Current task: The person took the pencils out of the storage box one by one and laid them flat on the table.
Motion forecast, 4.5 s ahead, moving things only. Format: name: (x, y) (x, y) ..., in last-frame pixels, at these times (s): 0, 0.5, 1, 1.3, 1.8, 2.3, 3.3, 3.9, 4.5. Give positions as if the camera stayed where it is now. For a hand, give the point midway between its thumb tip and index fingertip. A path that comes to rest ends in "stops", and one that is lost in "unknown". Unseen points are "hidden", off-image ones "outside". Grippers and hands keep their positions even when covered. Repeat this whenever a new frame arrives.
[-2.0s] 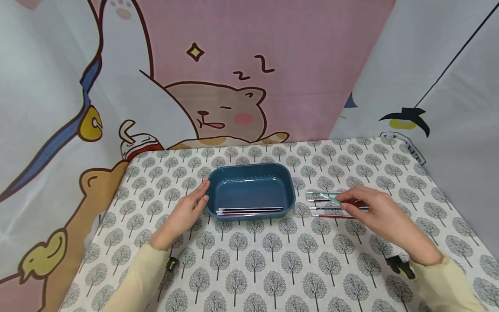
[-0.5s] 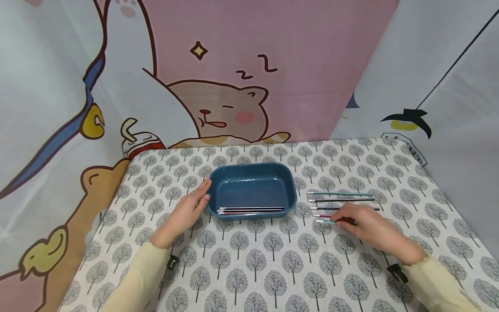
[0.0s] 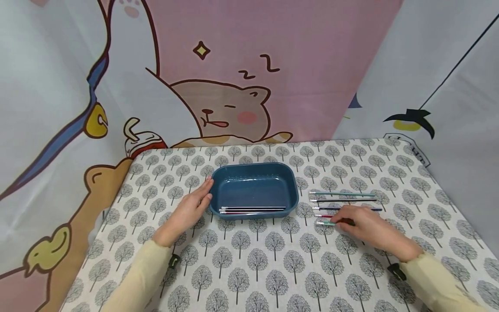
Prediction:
right hand: (340, 225) (339, 225) (339, 225) (339, 226) (340, 227) (342, 222) (281, 190) (248, 184) (239, 185)

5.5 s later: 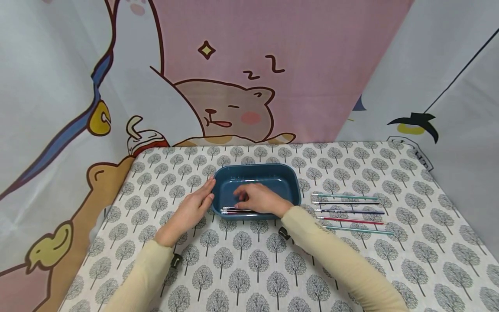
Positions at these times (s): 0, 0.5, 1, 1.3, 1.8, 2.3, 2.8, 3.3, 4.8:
dark blue pencil: (256, 208) (256, 209) (257, 209) (257, 209) (258, 206) (259, 201) (260, 196) (263, 194) (305, 201)
right hand: (239, 201) (240, 206) (243, 211) (244, 211) (244, 206) (243, 199) (244, 194) (247, 192) (290, 200)

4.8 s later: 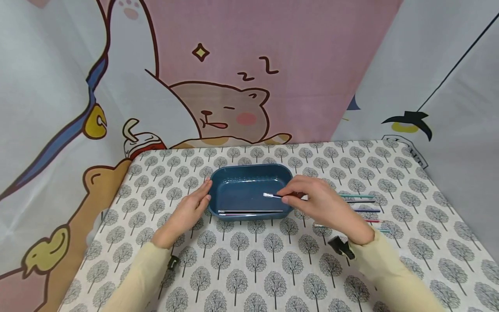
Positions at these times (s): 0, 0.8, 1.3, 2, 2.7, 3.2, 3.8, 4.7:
dark blue pencil: (299, 200) (328, 211) (342, 219) (351, 231) (356, 237) stops
right hand: (285, 199) (315, 208) (327, 216) (336, 229) (339, 236) stops

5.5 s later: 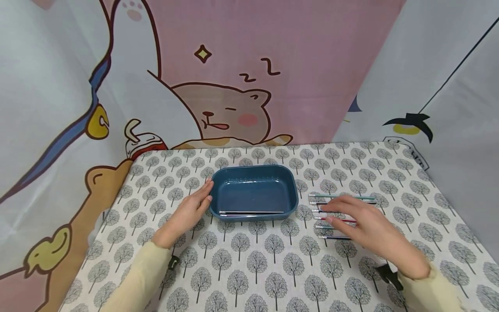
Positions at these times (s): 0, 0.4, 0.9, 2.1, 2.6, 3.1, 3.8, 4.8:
black pencil: (252, 211) (252, 211) (252, 211) (252, 211) (252, 211) (253, 212) (256, 206) (257, 202)
red pencil: (252, 213) (252, 213) (252, 213) (252, 213) (252, 213) (252, 213) (258, 209) (259, 204)
right hand: (330, 215) (308, 206) (271, 193) (233, 194) (234, 204) (238, 211) (246, 207) (243, 189)

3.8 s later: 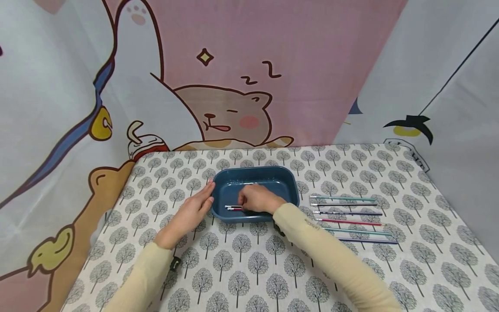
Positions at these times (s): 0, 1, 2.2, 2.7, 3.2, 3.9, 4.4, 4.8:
black pencil: (257, 207) (258, 203) (259, 203) (259, 202) (258, 193) (259, 182) (267, 178) (277, 177)
right hand: (247, 208) (244, 190) (248, 204) (247, 201) (245, 195) (247, 181) (254, 177) (265, 177)

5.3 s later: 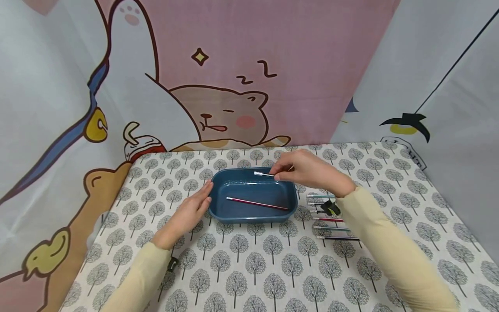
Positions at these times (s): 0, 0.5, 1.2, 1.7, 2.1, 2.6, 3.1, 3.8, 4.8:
black pencil: (289, 179) (307, 177) (327, 175) (337, 174) (341, 176) (340, 182) (338, 186) (337, 189) (338, 192)
right hand: (278, 179) (296, 176) (313, 175) (323, 174) (327, 176) (327, 181) (324, 186) (325, 191) (324, 185)

